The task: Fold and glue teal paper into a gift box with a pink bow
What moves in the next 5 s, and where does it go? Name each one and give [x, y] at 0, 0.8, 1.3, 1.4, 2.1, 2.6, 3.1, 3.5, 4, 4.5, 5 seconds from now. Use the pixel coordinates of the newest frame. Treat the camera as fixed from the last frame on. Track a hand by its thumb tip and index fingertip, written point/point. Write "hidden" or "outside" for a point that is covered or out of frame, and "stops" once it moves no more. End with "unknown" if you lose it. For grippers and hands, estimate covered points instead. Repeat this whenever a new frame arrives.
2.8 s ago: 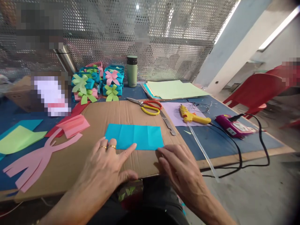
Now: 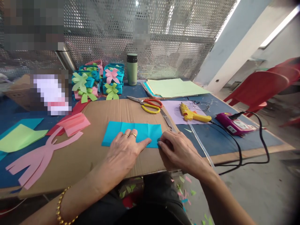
creased teal paper sheet: [134, 134] [135, 133] [134, 133] [134, 134] [134, 134] [135, 135] [131, 136] stops
left hand: [137, 143]/[150, 139] [141, 144]/[148, 138] [142, 147]/[151, 138] [146, 150]/[155, 141] [141, 148]/[156, 142] [133, 149]/[148, 141] [132, 153]/[142, 143] [133, 162]/[143, 149] [132, 160]/[143, 147] stops
right hand: [161, 143]/[163, 147] [161, 141]/[165, 147] [165, 143]/[163, 144] [165, 143]/[163, 144] [162, 159]/[162, 148] [150, 168]/[155, 147] [153, 162]/[159, 162] [159, 158]/[158, 162] [152, 144]/[154, 146] [149, 138]/[149, 142] [148, 139]/[149, 141]

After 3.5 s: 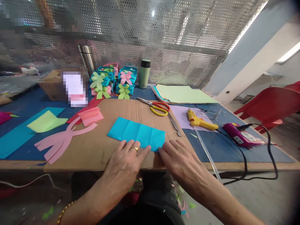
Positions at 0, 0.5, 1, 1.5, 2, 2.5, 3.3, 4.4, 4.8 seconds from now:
left hand: [140, 156]/[150, 146] [139, 155]/[150, 145] [138, 155]/[148, 146] [138, 155]/[149, 145] [139, 155]/[152, 144] [138, 155]/[153, 146] [138, 153]/[152, 146] [152, 149]/[151, 150] [150, 144]/[149, 147]
right hand: [164, 157]/[163, 160] [159, 143]/[160, 145] [157, 137]/[156, 141] [155, 138]/[156, 140] [155, 138]/[157, 139] [156, 137]/[157, 138] [159, 151]/[157, 144] [157, 144]/[157, 145] [155, 146]/[159, 145]

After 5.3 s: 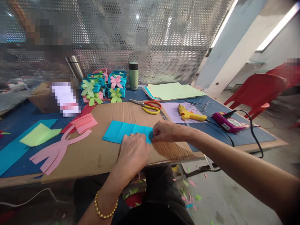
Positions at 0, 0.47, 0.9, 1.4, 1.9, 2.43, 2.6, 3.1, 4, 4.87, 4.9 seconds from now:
creased teal paper sheet: [131, 134] [132, 134] [132, 133] [132, 134] [133, 133] [133, 133] [133, 133] [133, 134] [132, 134] [120, 132] [120, 132]
left hand: [145, 142]/[144, 145] [146, 142]/[144, 145] [141, 143]/[147, 145] [146, 146]/[148, 147] [142, 144]/[143, 147] [145, 141]/[141, 146] [145, 141]/[141, 146] [142, 142]/[141, 147] [139, 142]/[139, 144] [138, 159]/[134, 141] [138, 159]/[134, 141]
right hand: [155, 140]/[157, 140] [155, 135]/[159, 136] [152, 141]/[157, 140] [152, 141]/[157, 140] [152, 141]/[157, 140] [153, 140]/[157, 140] [153, 140]/[158, 139] [149, 144]/[155, 140] [152, 142]/[158, 143] [146, 143]/[143, 142] [144, 144]/[142, 144]

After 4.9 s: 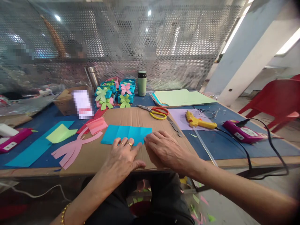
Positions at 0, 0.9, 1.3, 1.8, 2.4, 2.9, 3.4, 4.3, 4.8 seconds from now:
creased teal paper sheet: [128, 136] [138, 134] [148, 138] [150, 142] [153, 145] [150, 141] stops
left hand: [145, 164]/[141, 145] [132, 167]/[130, 149] [143, 168]/[141, 155] [140, 166]/[142, 167] [139, 171]/[147, 164] [140, 155]/[141, 160] [141, 150]/[140, 153] stops
right hand: [151, 149]/[148, 148] [162, 140]/[156, 138] [147, 173]/[145, 152] [149, 171]/[149, 159] [154, 168]/[152, 161] [152, 168]/[150, 161] [153, 169]/[150, 159] [154, 168]/[150, 157] [154, 169]/[150, 161]

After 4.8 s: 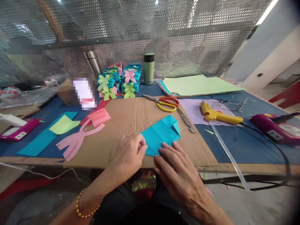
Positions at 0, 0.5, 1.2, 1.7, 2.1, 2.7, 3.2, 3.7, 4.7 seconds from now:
left hand: [144, 144]/[143, 149] [143, 143]/[143, 148] [143, 145]/[144, 145] [143, 147]/[148, 146] [157, 169]/[149, 151] [144, 171]/[144, 157] [149, 168]/[143, 153] [158, 173]/[146, 145] [159, 172]/[150, 151]
right hand: [159, 168]/[155, 159] [158, 167]/[154, 158] [155, 168]/[151, 154] stops

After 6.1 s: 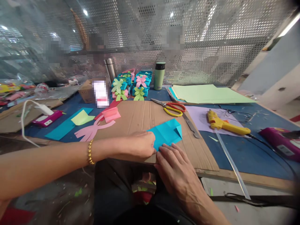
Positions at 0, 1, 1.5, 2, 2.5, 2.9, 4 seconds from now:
left hand: [152, 151]/[147, 153] [150, 150]/[148, 152] [140, 143]/[135, 144] [153, 152]/[146, 151] [145, 149]/[139, 148] [133, 143]/[128, 146] [149, 161]/[151, 145]
right hand: [159, 163]/[155, 158] [157, 163]/[156, 162] [157, 165]/[155, 160] [157, 165]/[155, 160] [158, 164]/[155, 159] [157, 165]/[155, 158] [150, 166]/[154, 161]

